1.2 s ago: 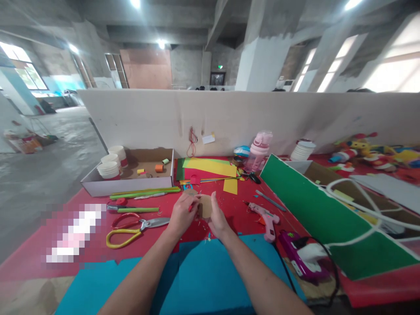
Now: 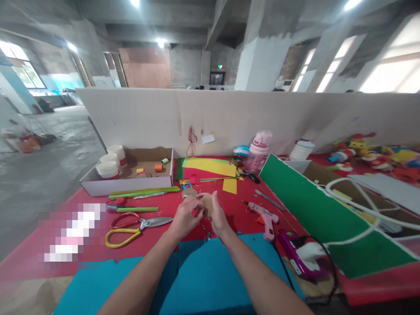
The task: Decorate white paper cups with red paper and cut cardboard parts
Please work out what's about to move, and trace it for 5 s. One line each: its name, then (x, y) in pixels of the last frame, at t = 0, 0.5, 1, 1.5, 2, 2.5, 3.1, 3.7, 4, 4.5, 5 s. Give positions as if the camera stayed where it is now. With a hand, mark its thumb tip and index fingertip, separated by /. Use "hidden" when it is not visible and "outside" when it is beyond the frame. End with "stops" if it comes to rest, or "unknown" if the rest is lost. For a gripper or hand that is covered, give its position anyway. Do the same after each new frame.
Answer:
brown and white cardboard disc: (206, 206) (209, 204) (206, 204) (206, 205) (206, 205) (206, 205) (208, 204) (201, 197) (205, 197) (206, 201) (207, 206)
left hand: (200, 207)/(202, 210) (192, 197)/(192, 197) (201, 205)/(205, 205) (200, 204)/(202, 208) (202, 207)/(205, 208) (202, 205)/(202, 209) (186, 202)/(191, 206) (196, 199)/(193, 202) (205, 206)/(204, 214) (208, 209)/(208, 218) (203, 209)/(208, 211)
right hand: (216, 191)/(199, 196) (222, 189)/(199, 193) (217, 191)/(200, 195) (216, 192)/(199, 195) (217, 192)/(200, 195) (215, 192)/(199, 196) (219, 190)/(200, 193) (201, 199)/(199, 200) (211, 192)/(206, 195) (213, 192)/(205, 185) (217, 190)/(200, 198)

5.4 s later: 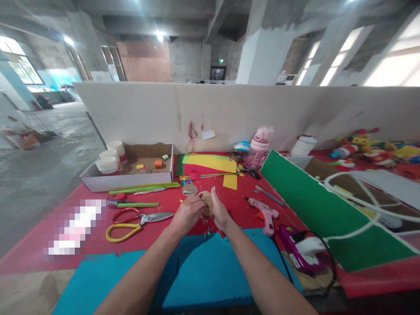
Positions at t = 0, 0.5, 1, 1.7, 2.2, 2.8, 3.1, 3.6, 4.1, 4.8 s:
brown and white cardboard disc: (206, 204) (206, 203) (206, 203) (206, 202) (206, 204) (205, 206) (206, 205) (207, 206) (208, 204) (204, 195)
left hand: (205, 205)/(207, 211) (201, 203)/(204, 208) (203, 204)/(207, 209) (201, 201)/(205, 203) (204, 207)/(207, 212) (203, 208)/(207, 213) (202, 205)/(207, 206) (206, 206)/(208, 212) (204, 207)/(212, 206) (200, 198)/(201, 196)

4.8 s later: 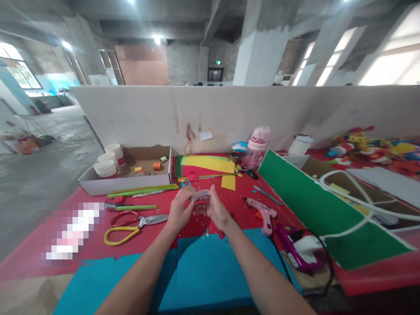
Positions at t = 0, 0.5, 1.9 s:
brown and white cardboard disc: (201, 196) (196, 195) (171, 172)
left hand: (197, 200)/(199, 198) (192, 194)/(193, 197) (164, 172)/(166, 174)
right hand: (207, 189)/(197, 195) (200, 195)/(199, 196) (208, 190)/(207, 200)

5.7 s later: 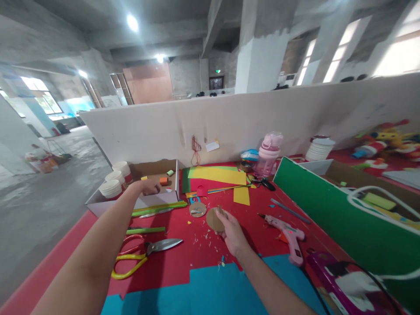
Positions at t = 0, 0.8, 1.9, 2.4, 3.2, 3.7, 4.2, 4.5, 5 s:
brown and white cardboard disc: (215, 220) (214, 220) (208, 228) (208, 228) (207, 230) (208, 229) (208, 229) (208, 229) (202, 215)
brown and white cardboard disc: hidden (186, 198) hidden hidden hidden hidden hidden (163, 180) (196, 213)
left hand: (157, 190)/(160, 190) (178, 196)/(180, 196) unknown
right hand: (216, 210)/(214, 209) (215, 213)/(212, 208) (211, 222)/(206, 224) (210, 223)/(205, 226) (209, 223)/(204, 226) (209, 223)/(205, 226) (209, 224)/(204, 226) (209, 223)/(204, 227) (208, 218)/(205, 214)

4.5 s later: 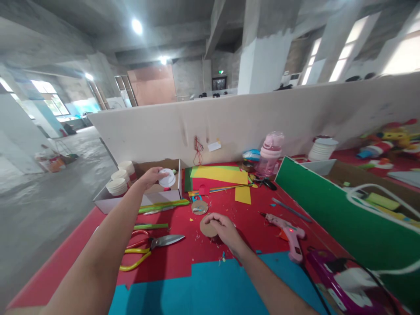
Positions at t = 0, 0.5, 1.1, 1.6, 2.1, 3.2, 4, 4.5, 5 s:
brown and white cardboard disc: (209, 226) (204, 212) (207, 212) (214, 213) (213, 215) (218, 211) (208, 220) (208, 224) (205, 217)
brown and white cardboard disc: (167, 179) (198, 210) (192, 206) (204, 222) (204, 222) (216, 212) (205, 219) (206, 223) (204, 217)
left hand: (170, 173)/(169, 174) (193, 200)/(197, 207) (193, 209)/(192, 207) (197, 221)/(204, 219) (199, 222)/(206, 217) (195, 200)/(196, 202) (207, 219)/(205, 221) (211, 222)/(209, 216) (202, 215)/(205, 212)
right hand: (211, 220)/(206, 223) (209, 214)/(206, 211) (215, 209)/(215, 215) (223, 205)/(214, 208) (217, 212)/(213, 210) (218, 214)/(219, 200) (214, 214)/(211, 209) (214, 214)/(216, 218) (215, 213)/(211, 209)

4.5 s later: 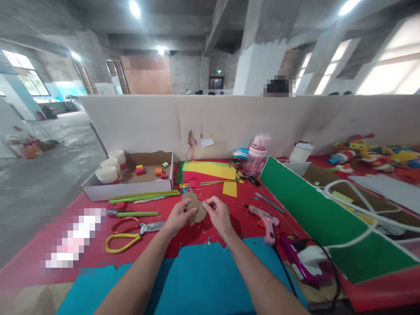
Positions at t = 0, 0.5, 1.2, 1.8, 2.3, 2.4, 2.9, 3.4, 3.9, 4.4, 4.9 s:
left hand: (200, 209)/(199, 205) (193, 202)/(195, 200) (192, 201)/(193, 203) (193, 204)/(195, 206) (194, 205)/(197, 206) (194, 206)/(197, 208) (194, 208)/(194, 213) (194, 207)/(196, 208) (191, 205)/(192, 206) (193, 204)/(196, 204) (196, 207)/(198, 210)
right hand: (203, 203)/(205, 206) (204, 201)/(201, 198) (201, 203)/(198, 202) (199, 207)/(197, 208) (199, 207)/(198, 209) (199, 207)/(198, 212) (197, 209)/(197, 214) (199, 207)/(199, 211) (195, 207)/(196, 211) (199, 205)/(200, 212) (199, 207)/(200, 214)

